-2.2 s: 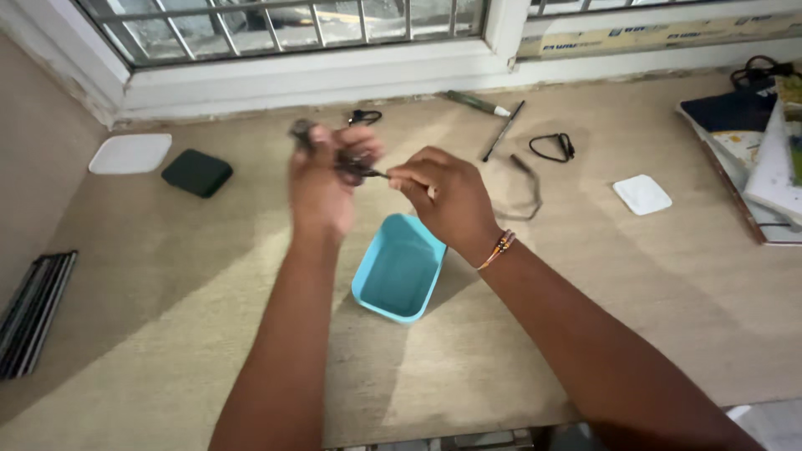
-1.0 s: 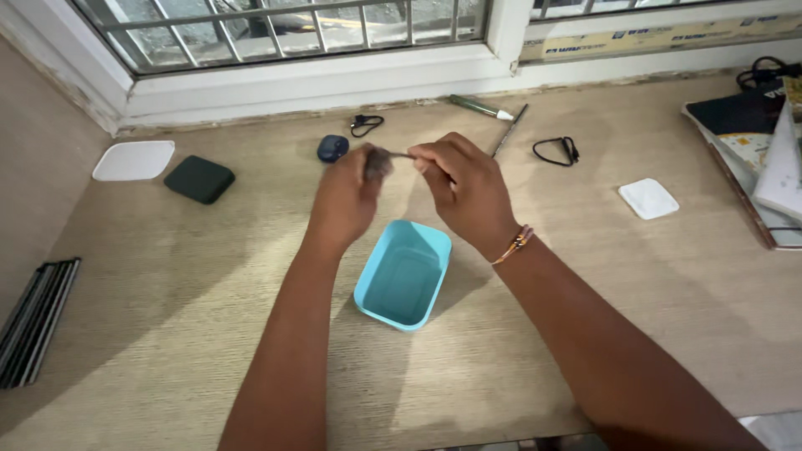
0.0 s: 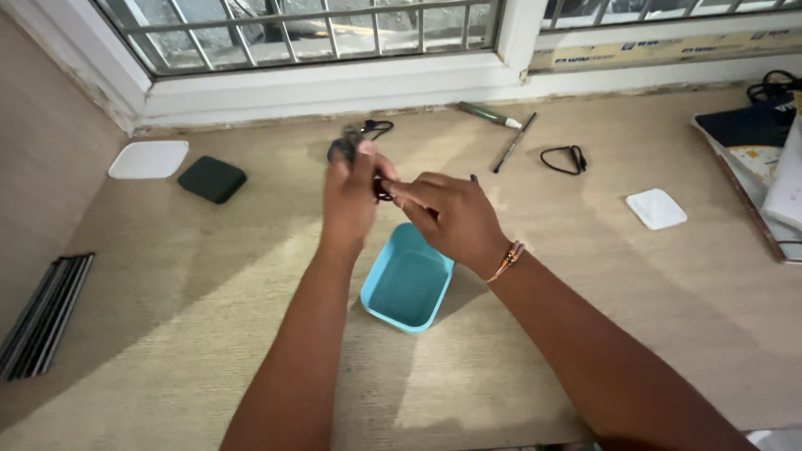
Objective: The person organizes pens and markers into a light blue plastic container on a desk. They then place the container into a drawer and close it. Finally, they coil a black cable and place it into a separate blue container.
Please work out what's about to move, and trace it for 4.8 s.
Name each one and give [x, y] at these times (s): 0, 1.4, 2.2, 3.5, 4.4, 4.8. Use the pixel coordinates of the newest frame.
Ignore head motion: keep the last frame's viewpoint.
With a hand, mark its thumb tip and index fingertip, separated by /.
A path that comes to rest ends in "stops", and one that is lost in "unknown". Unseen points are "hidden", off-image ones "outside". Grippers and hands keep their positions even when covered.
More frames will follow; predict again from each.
long black cable: [370, 173] [396, 168] [386, 173] [395, 173] [410, 283] [401, 284]
left hand: [367, 145]/[377, 160] [399, 173]/[393, 157] [406, 165]/[402, 163] [398, 160]/[425, 139] [428, 218]/[450, 213] [441, 205]/[465, 214]
right hand: [400, 200]/[391, 186] [429, 164]/[432, 150] [416, 188]/[410, 175] [403, 199]/[407, 179] [432, 272]/[411, 265] [420, 275]/[416, 278]

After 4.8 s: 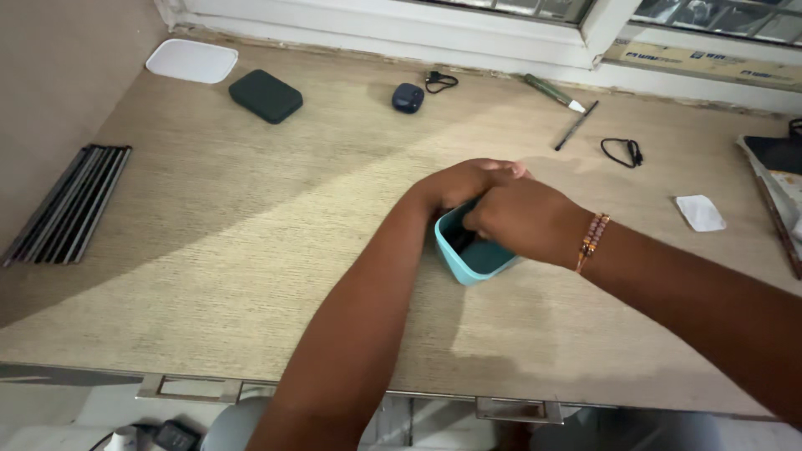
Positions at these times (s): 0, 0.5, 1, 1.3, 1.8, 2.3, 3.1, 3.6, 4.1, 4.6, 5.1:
long black cable: [464, 237] [462, 234] [461, 234] [461, 236] [470, 240] [464, 246] [493, 231] stops
short black cable: [623, 153] [623, 153] [623, 153] [623, 153] [623, 153] [623, 153] [623, 153] [623, 153] [615, 148] [605, 160] [542, 139]
light blue plastic container: [475, 243] [470, 244] [473, 245] [474, 246] [476, 237] [468, 242] [494, 227] stops
left hand: [514, 169]/[530, 184] [512, 169]/[516, 185] [508, 141]/[522, 180] [503, 137]/[524, 181] [493, 132]/[517, 182] [484, 128]/[515, 180] [490, 126]/[515, 177] [487, 122]/[512, 176] [518, 168]/[523, 180] [509, 158]/[514, 170] [504, 143]/[507, 141]
right hand: [486, 232]/[478, 234] [482, 231]/[483, 231] [488, 227]/[488, 227] [485, 230]/[490, 226] [490, 253]/[495, 235] [475, 250]/[480, 241] [637, 174]/[640, 169] [632, 162]/[667, 145] [608, 157]/[622, 130] [600, 160]/[603, 156] [550, 136]/[545, 143]

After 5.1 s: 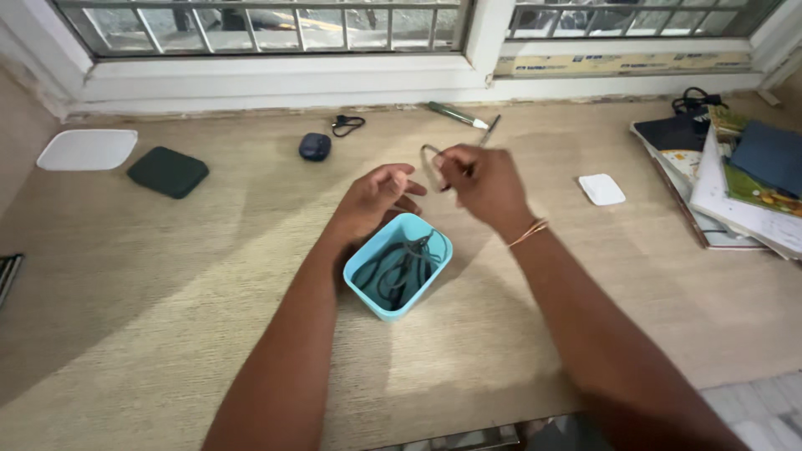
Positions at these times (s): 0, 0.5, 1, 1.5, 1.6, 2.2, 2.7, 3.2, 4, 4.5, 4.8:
short black cable: [436, 164] [416, 170] [406, 170] [408, 177] [407, 181] [411, 185] [404, 183] [406, 188] [394, 180] [395, 179] [393, 185]
left hand: [402, 175]/[411, 170] [397, 192]/[401, 165] [381, 174]/[383, 158] [405, 199]/[406, 168] [404, 199]/[411, 169] [395, 182]/[416, 191] [387, 182]/[398, 181] [399, 208]/[402, 201] [386, 181]/[388, 177] [389, 182]/[384, 157] [388, 185]/[388, 172]
right hand: [439, 161]/[439, 168] [431, 170]/[427, 164] [417, 189]/[413, 169] [418, 183]/[420, 182] [414, 187]/[417, 185] [415, 188]/[414, 190] [419, 184]/[408, 176] [417, 187]/[408, 178] [409, 199]/[407, 186] [405, 199]/[410, 186] [411, 196]/[413, 187]

